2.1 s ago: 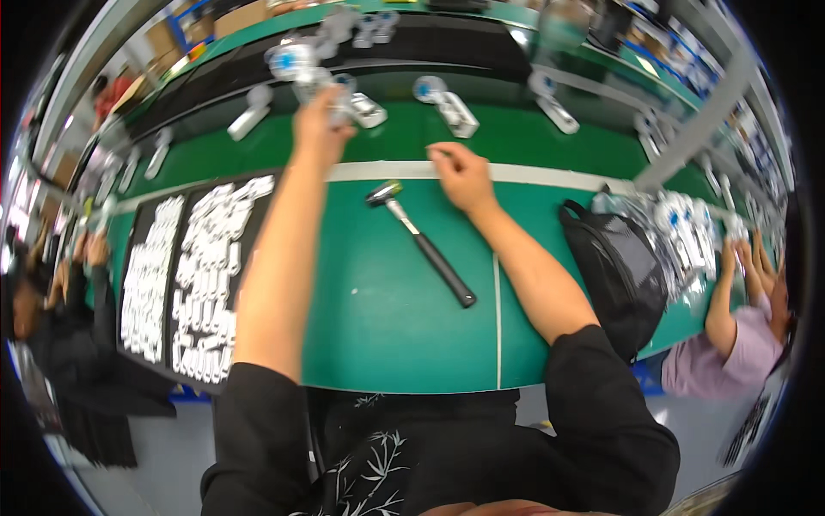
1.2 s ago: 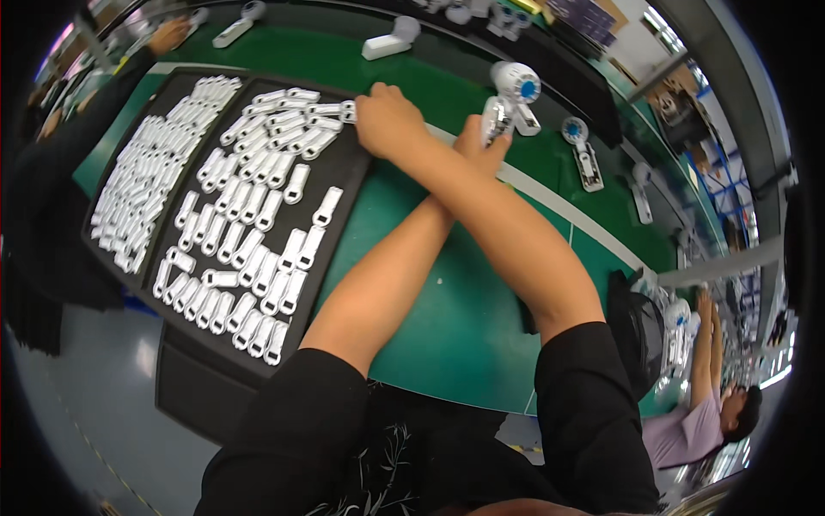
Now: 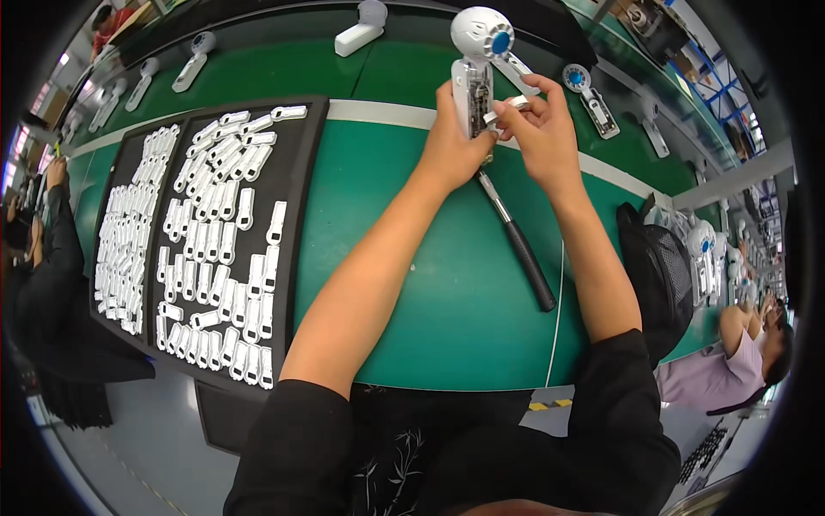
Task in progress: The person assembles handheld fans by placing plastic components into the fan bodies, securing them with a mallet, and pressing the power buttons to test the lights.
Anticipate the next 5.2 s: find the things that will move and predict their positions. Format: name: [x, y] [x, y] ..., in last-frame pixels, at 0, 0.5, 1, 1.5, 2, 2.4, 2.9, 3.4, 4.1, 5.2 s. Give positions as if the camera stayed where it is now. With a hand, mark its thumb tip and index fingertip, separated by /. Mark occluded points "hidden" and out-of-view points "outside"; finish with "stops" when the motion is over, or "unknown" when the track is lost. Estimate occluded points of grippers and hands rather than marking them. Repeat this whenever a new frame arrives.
mallet with black grip: [513, 232] [513, 232] [511, 235] [615, 154] [603, 124] [687, 208] [645, 134] [578, 198] [482, 235] [482, 235]
white handheld fan with blue center: [476, 75] [470, 75] [414, 64] [452, 36] [496, 10] [504, 17] [521, 34] [483, 30] [448, 23] [436, 44]
white plastic cover plate: [508, 108] [496, 116] [425, 89] [467, 59] [555, 49] [568, 57] [576, 73] [486, 55] [451, 36] [456, 58]
left hand: [496, 134]/[469, 87] [497, 129]/[465, 84] [458, 102]/[433, 81] [483, 85]/[463, 51] [553, 90]/[534, 33] [557, 96]/[537, 36] [566, 109]/[546, 57] [491, 34]/[492, 43] [444, 39]/[473, 48] [447, 40]/[459, 51]
right hand: [502, 105]/[511, 88] [484, 122]/[497, 98] [477, 147]/[495, 142] [621, 124]/[590, 122] [598, 140]/[573, 150] [615, 164]/[608, 146] [632, 130]/[608, 156] [545, 114]/[554, 145] [476, 137]/[483, 154] [470, 137]/[474, 129]

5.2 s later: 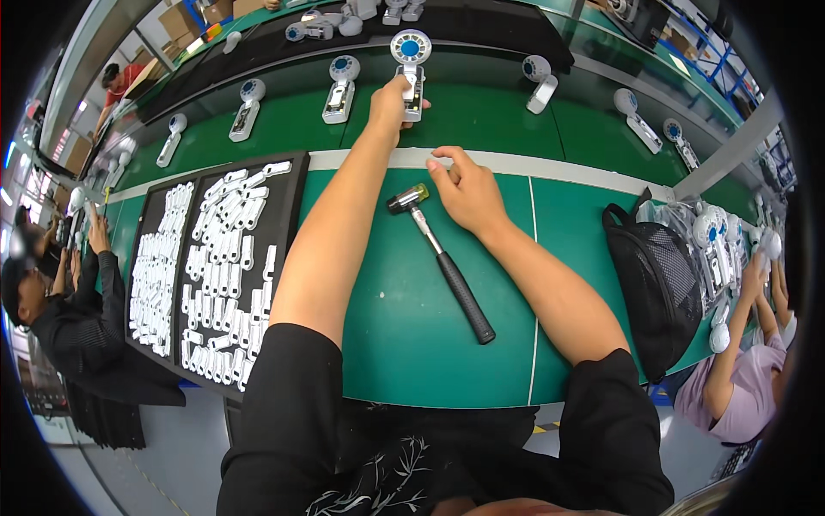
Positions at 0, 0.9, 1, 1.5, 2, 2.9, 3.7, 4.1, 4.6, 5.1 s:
white handheld fan with blue center: [410, 77] [606, 187] stops
white handheld fan with blue center: [246, 110] [273, 97] [283, 90] [327, 83] [347, 107] [368, 93] [432, 110] [443, 115] [450, 115] [454, 115]
white plastic cover plate: hidden hidden hidden [285, 171] [276, 171] [425, 134] [483, 134] [481, 139] [477, 142] [473, 140]
left hand: [404, 76]/[419, 83] [290, 105]/[269, 101] [298, 103]/[282, 100] [368, 95]/[356, 99] [384, 129]/[376, 130] [387, 115]/[372, 106] [469, 160]/[447, 117] [484, 165]/[450, 108] stops
right hand: [432, 166]/[438, 157] [434, 171]/[437, 167] [439, 168]/[442, 163] [445, 165]/[444, 163] [286, 179]/[285, 173] [420, 138]/[417, 125] [480, 124]/[479, 102] [468, 142]/[482, 125] [465, 146]/[484, 129] [466, 145]/[473, 129]

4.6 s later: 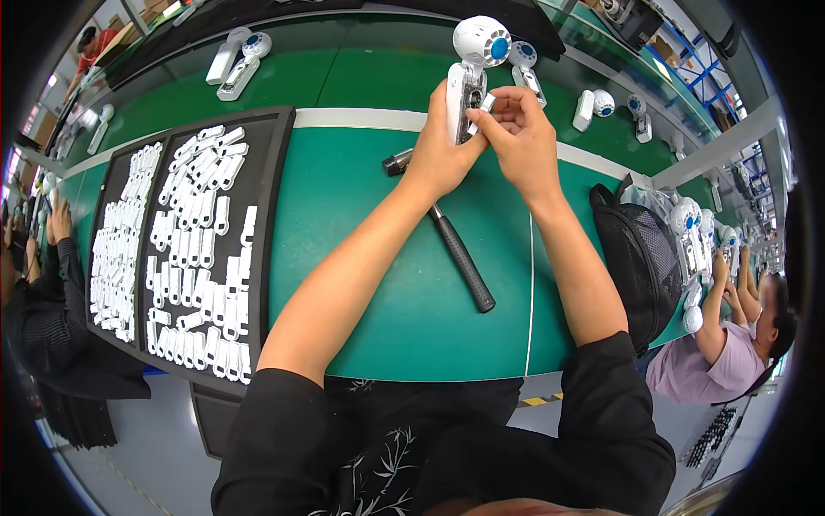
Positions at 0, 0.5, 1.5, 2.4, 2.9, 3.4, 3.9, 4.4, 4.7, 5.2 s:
mallet with black grip: [446, 230] [446, 230] [515, 152] [552, 256] [578, 245] [481, 230] [454, 252] stops
white handheld fan with blue center: [472, 77] [474, 78] [317, 79] [312, 116] [349, 107] [269, 145] [256, 152] [267, 138] [250, 133] [234, 139]
white handheld fan with blue center: [226, 57] [226, 57] [226, 57] [226, 57] [226, 57] hidden hidden hidden [411, 23] [406, 17]
white plastic cover plate: [481, 111] [477, 109] [356, 101] [381, 132] [392, 142] [333, 150] [334, 143] [338, 140] [336, 137] [329, 135]
left hand: [491, 131]/[458, 79] [488, 129]/[457, 79] [381, 119]/[347, 82] [400, 165]/[369, 99] [417, 172]/[388, 113] [310, 128]/[347, 114] [315, 147]/[343, 118] [325, 146]/[350, 128] [315, 142]/[338, 120] [308, 142]/[330, 120]
right hand: [474, 113]/[492, 99] [475, 112]/[481, 98] [491, 114]/[497, 140] [511, 214]/[501, 248] [526, 195]/[507, 230] [442, 172]/[461, 205] [428, 165]/[433, 167] [430, 97]/[436, 92] [391, 41]/[407, 28] [423, 19]/[405, 25]

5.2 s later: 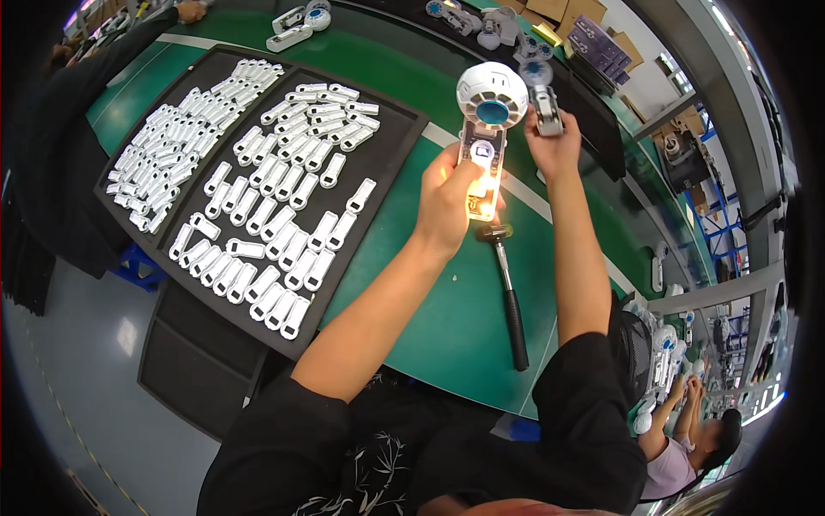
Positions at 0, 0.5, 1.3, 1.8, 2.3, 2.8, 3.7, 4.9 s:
white handheld fan with blue center: [487, 139] [458, 143] [507, 101] [612, 219] stops
white handheld fan with blue center: [541, 98] [561, 203] [544, 199] [542, 193] [538, 187] [524, 178] [527, 194] [573, 165]
white plastic cover plate: [481, 165] [479, 172] [510, 116] [531, 145] hidden hidden hidden hidden
left hand: [476, 164]/[491, 156] [475, 167]/[488, 165] [512, 110]/[506, 111] [511, 111]/[499, 116] [549, 207]/[552, 207] [532, 204]/[544, 203] [538, 219]/[553, 216] [613, 256]/[623, 253]
right hand: [554, 108]/[535, 103] [559, 221]/[544, 216] [556, 220]/[543, 217] [570, 215]/[547, 210] [565, 222]/[541, 211] [569, 235]/[543, 218] [568, 234]/[543, 218] [513, 199]/[517, 183]

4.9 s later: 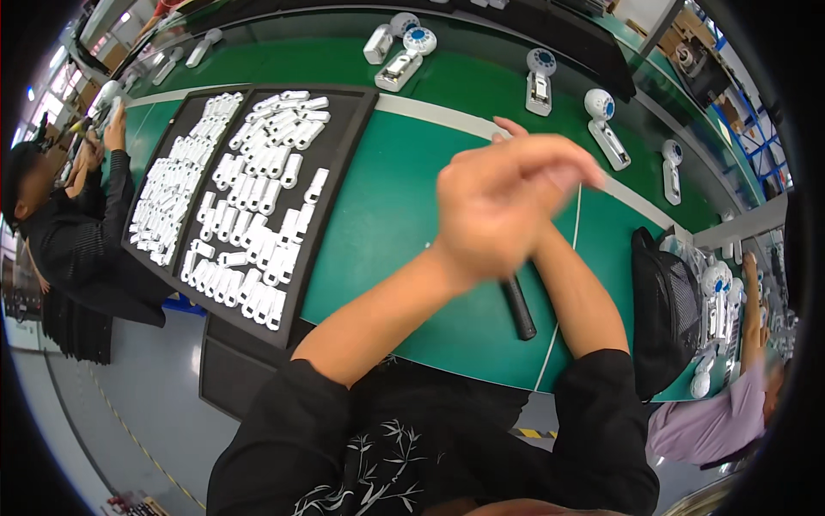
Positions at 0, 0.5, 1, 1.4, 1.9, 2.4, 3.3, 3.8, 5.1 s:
left hand: [555, 174]/[574, 166] [605, 472]/[606, 457] outside outside outside [623, 508]/[607, 491] outside outside/[415, 506] [290, 12]/[280, 25]
right hand: [473, 145]/[474, 127] [477, 140]/[475, 129] [486, 142]/[486, 130] [462, 136]/[458, 132] [454, 133]/[450, 133] [453, 138]/[450, 136] [482, 144]/[474, 141] [483, 142]/[476, 140] [458, 166]/[457, 165]

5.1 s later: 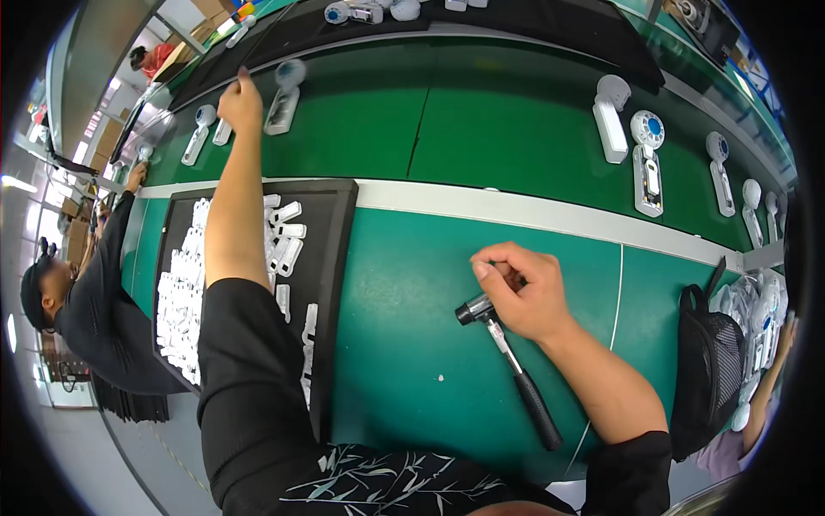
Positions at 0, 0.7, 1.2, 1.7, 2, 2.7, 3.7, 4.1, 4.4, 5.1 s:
white handheld fan with blue center: [285, 97] [423, 96] [458, 123] [481, 133] [468, 129] [436, 115] [472, 117] [513, 121] [498, 121] [485, 118]
white plastic cover plate: hidden hidden hidden hidden [291, 251] [503, 187] [519, 182] [527, 185] [514, 187] [503, 171]
left hand: [251, 71]/[248, 85] [433, 119]/[403, 93] [427, 120]/[451, 131] [441, 118]/[480, 125] [438, 121]/[457, 130] [465, 164]/[434, 111] [516, 199]/[462, 114] [530, 202]/[490, 117] [519, 195]/[477, 115] [516, 195]/[486, 128]
right hand: [481, 266]/[480, 264] [470, 252]/[468, 256] [513, 256]/[504, 228] [261, 184]/[250, 158] [302, 258]/[299, 248] [474, 165]/[459, 138] [536, 149]/[531, 130] [541, 152]/[534, 134] [525, 156]/[494, 135] [516, 163]/[511, 147]

